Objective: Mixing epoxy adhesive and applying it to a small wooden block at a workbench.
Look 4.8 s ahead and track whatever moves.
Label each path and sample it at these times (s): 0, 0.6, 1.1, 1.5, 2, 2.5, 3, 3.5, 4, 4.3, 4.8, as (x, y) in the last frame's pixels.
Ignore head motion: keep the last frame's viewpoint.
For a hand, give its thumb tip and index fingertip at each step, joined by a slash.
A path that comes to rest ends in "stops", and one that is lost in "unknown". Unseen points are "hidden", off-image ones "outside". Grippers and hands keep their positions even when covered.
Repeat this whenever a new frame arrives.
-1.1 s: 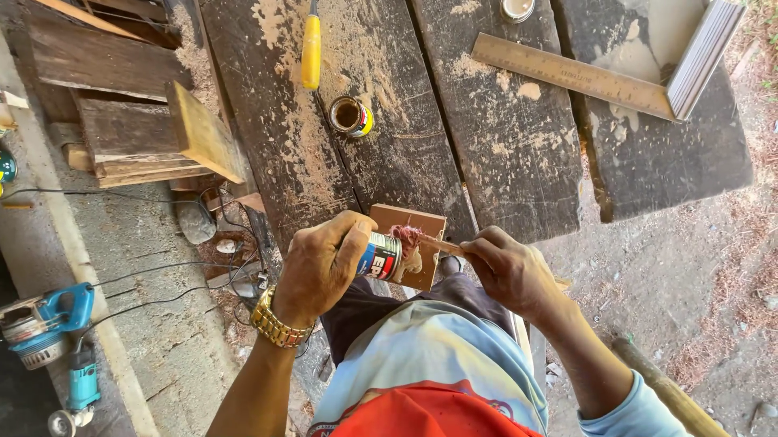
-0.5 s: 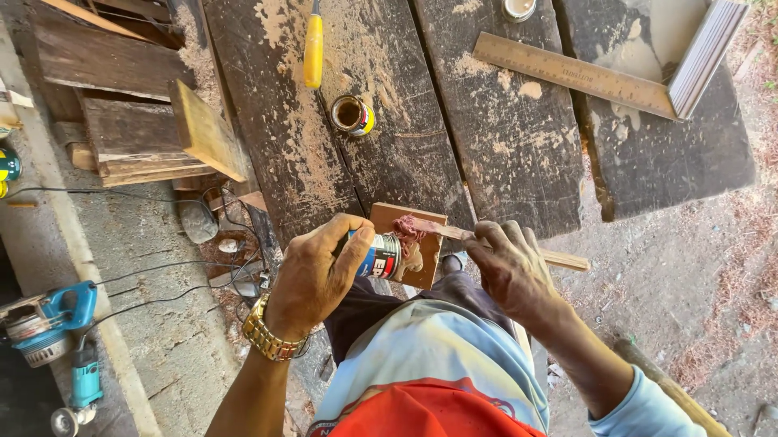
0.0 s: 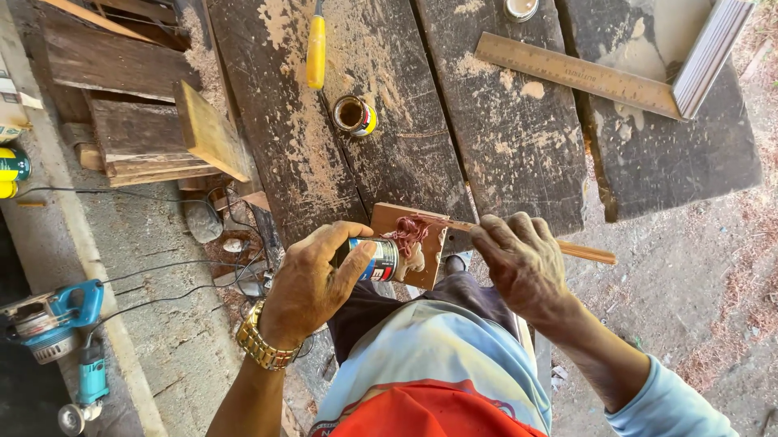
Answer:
small blue-labelled epoxy can: (374, 259) (369, 260) (362, 264) (363, 265) (365, 268) (348, 255) (359, 249) (360, 252) (361, 263) (352, 253) (356, 262)
long wooden mixing stick: (508, 237) (510, 257) (474, 278) (470, 282) (465, 285) (476, 274) (483, 269) (466, 263) (475, 257) (468, 258) (469, 258)
left hand: (369, 246)/(364, 231) (365, 284)/(356, 232) (351, 282)/(359, 246) (346, 282)/(356, 246) (340, 277)/(360, 245) (314, 246)/(341, 220) (321, 232)/(355, 224) (334, 224)/(367, 237) (346, 226)/(364, 251) (338, 214)/(359, 243) (348, 241)/(353, 235)
right hand: (477, 254)/(474, 233) (493, 261)/(490, 247) (473, 283)/(470, 271) (461, 289)/(459, 278) (454, 288)/(456, 277) (474, 287)/(474, 268) (436, 292)/(422, 261) (403, 279)/(398, 246) (412, 281)/(418, 263) (396, 278)/(398, 252) (419, 279)/(407, 257)

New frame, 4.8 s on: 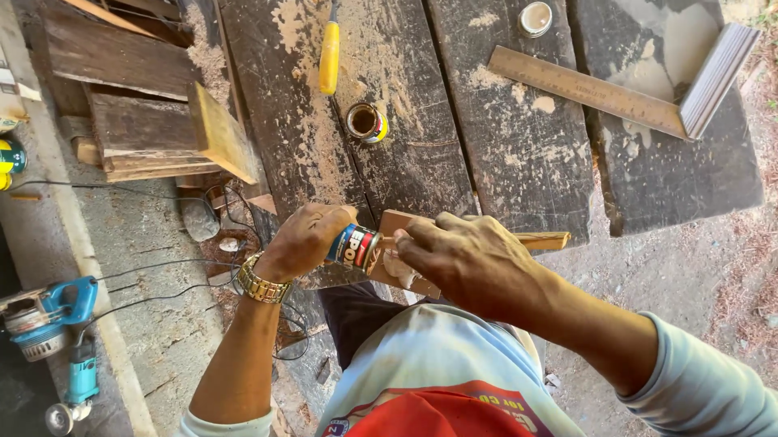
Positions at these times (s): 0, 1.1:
long wooden mixing stick: (472, 244) (457, 274)
left hand: (348, 226)/(353, 220) (344, 211)/(329, 228)
right hand: (421, 266)/(409, 243) (457, 279)/(445, 263)

